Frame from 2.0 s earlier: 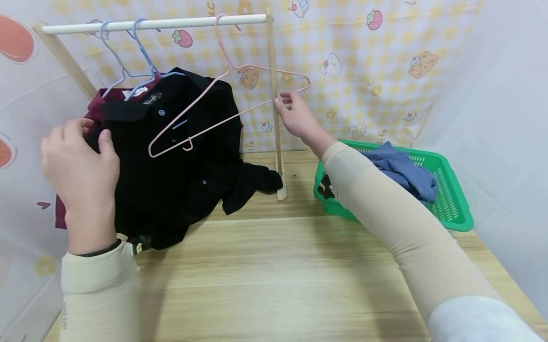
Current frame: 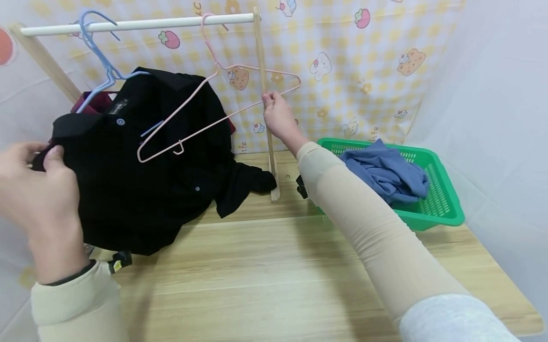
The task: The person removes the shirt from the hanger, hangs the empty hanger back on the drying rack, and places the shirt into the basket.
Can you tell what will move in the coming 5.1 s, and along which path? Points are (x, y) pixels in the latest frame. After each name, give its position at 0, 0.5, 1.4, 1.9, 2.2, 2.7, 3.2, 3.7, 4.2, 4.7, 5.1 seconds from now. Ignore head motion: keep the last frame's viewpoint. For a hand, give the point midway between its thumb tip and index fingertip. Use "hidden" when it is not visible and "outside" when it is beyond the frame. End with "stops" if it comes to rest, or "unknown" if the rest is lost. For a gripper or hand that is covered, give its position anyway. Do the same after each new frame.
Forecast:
black shirt: (146, 161) (152, 188) (146, 217) (150, 229) (150, 230) (168, 218) (225, 194) (250, 224) (256, 229) stops
blue hanger: (118, 93) (129, 126) (121, 179) (150, 203) (161, 206) (192, 185) (238, 140) (270, 181) (276, 190) (278, 189) (272, 187)
left hand: (38, 144) (54, 176) (45, 242) (58, 259) (49, 251) (77, 219) (121, 162) (178, 187) (190, 200) (189, 199) (183, 200)
right hand: (259, 96) (259, 96) (259, 95) (259, 96) (261, 111) (260, 169) (328, 137) (351, 191) (357, 202) (355, 200) (346, 195)

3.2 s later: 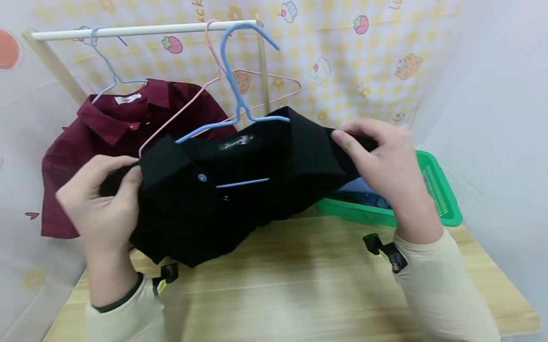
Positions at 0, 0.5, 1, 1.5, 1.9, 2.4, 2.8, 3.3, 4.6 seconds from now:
black shirt: (231, 195) (253, 225) (259, 230) stops
blue hanger: (242, 143) (273, 183) (279, 192) (280, 191) (275, 189) (273, 193) (281, 194) (283, 196) (279, 193)
left hand: (128, 164) (183, 189) (194, 202) (193, 200) (187, 202) (185, 205) (190, 206) (193, 207) (183, 207)
right hand: (330, 139) (352, 192) (358, 203) (356, 201) (347, 196) (333, 197) (325, 197) (317, 193) (325, 192)

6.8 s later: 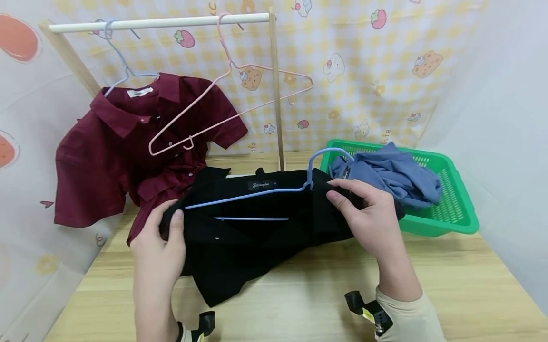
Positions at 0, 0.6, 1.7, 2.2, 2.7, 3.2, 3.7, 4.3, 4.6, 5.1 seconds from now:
black shirt: (261, 230) (263, 230) (272, 232) (274, 233) stops
blue hanger: (304, 198) (303, 197) (289, 210) (288, 212) (270, 215) (235, 215) (201, 214) (184, 193) (190, 183) (209, 157)
left hand: (172, 206) (170, 214) (197, 225) (197, 225) (178, 228) (131, 228) (83, 235) (70, 231) (83, 219) (115, 186)
right hand: (325, 190) (326, 189) (300, 194) (292, 203) (299, 207) (308, 214) (307, 227) (307, 212) (293, 147) (273, 88)

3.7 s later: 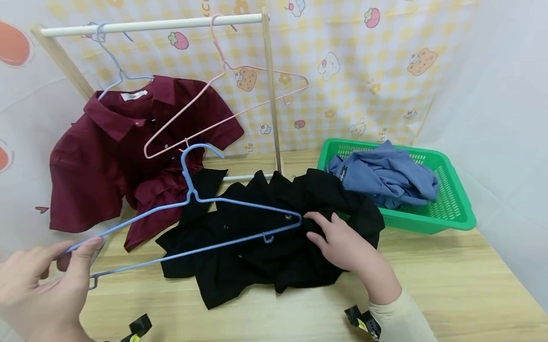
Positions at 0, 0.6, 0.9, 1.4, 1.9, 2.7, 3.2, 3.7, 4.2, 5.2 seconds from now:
blue hanger: (197, 217) (179, 195) (185, 185) (204, 158) (202, 153) (235, 84) (243, 92) (206, 95) stops
pink hanger: (226, 95) (226, 95) (226, 95) (226, 95) (226, 95) (241, 87) (246, 90) (208, 95) (203, 100) (202, 96)
left hand: (77, 240) (64, 236) (77, 224) (109, 189) (111, 173) (168, 110) (177, 116) (120, 106) (114, 89) (146, 130)
right hand: (304, 227) (304, 213) (288, 147) (268, 88) (265, 92) (264, 92) (263, 92) (262, 94) (263, 91) (265, 89)

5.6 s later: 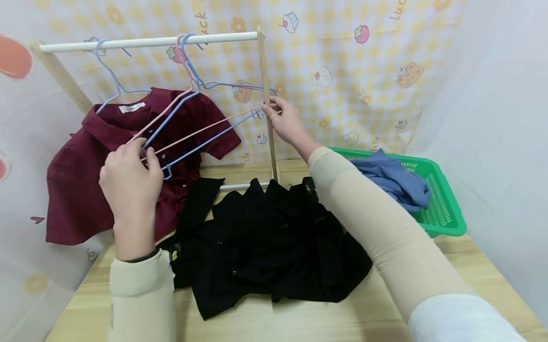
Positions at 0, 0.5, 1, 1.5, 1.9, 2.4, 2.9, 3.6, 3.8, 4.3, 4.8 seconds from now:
left hand: (141, 143) (204, 196) (228, 256) (233, 260) (230, 259) (226, 255) (257, 259) (287, 252) (287, 252) (235, 211) (218, 214)
right hand: (261, 101) (289, 182) (308, 245) (302, 261) (314, 253) (328, 252) (310, 244) (281, 252) (279, 254) (285, 258) (291, 263)

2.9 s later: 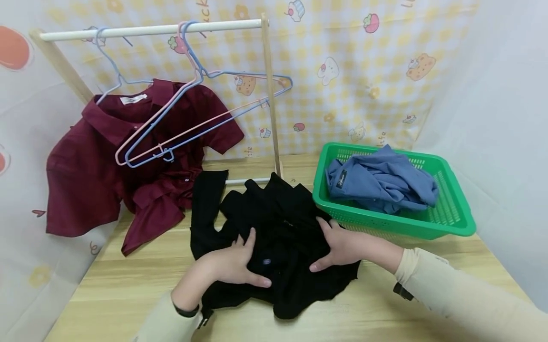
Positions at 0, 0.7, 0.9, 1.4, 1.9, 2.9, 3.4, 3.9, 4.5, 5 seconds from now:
black shirt: (274, 247) (274, 243) (271, 241) (266, 238) (264, 245) (278, 259) (281, 259) (287, 257) (286, 245) (287, 249)
left hand: (257, 254) (288, 249) (288, 249) (236, 206) (219, 208) (286, 241) (296, 267) (290, 270) (268, 243) (268, 241)
right hand: (312, 241) (282, 248) (280, 250) (286, 254) (292, 260) unknown

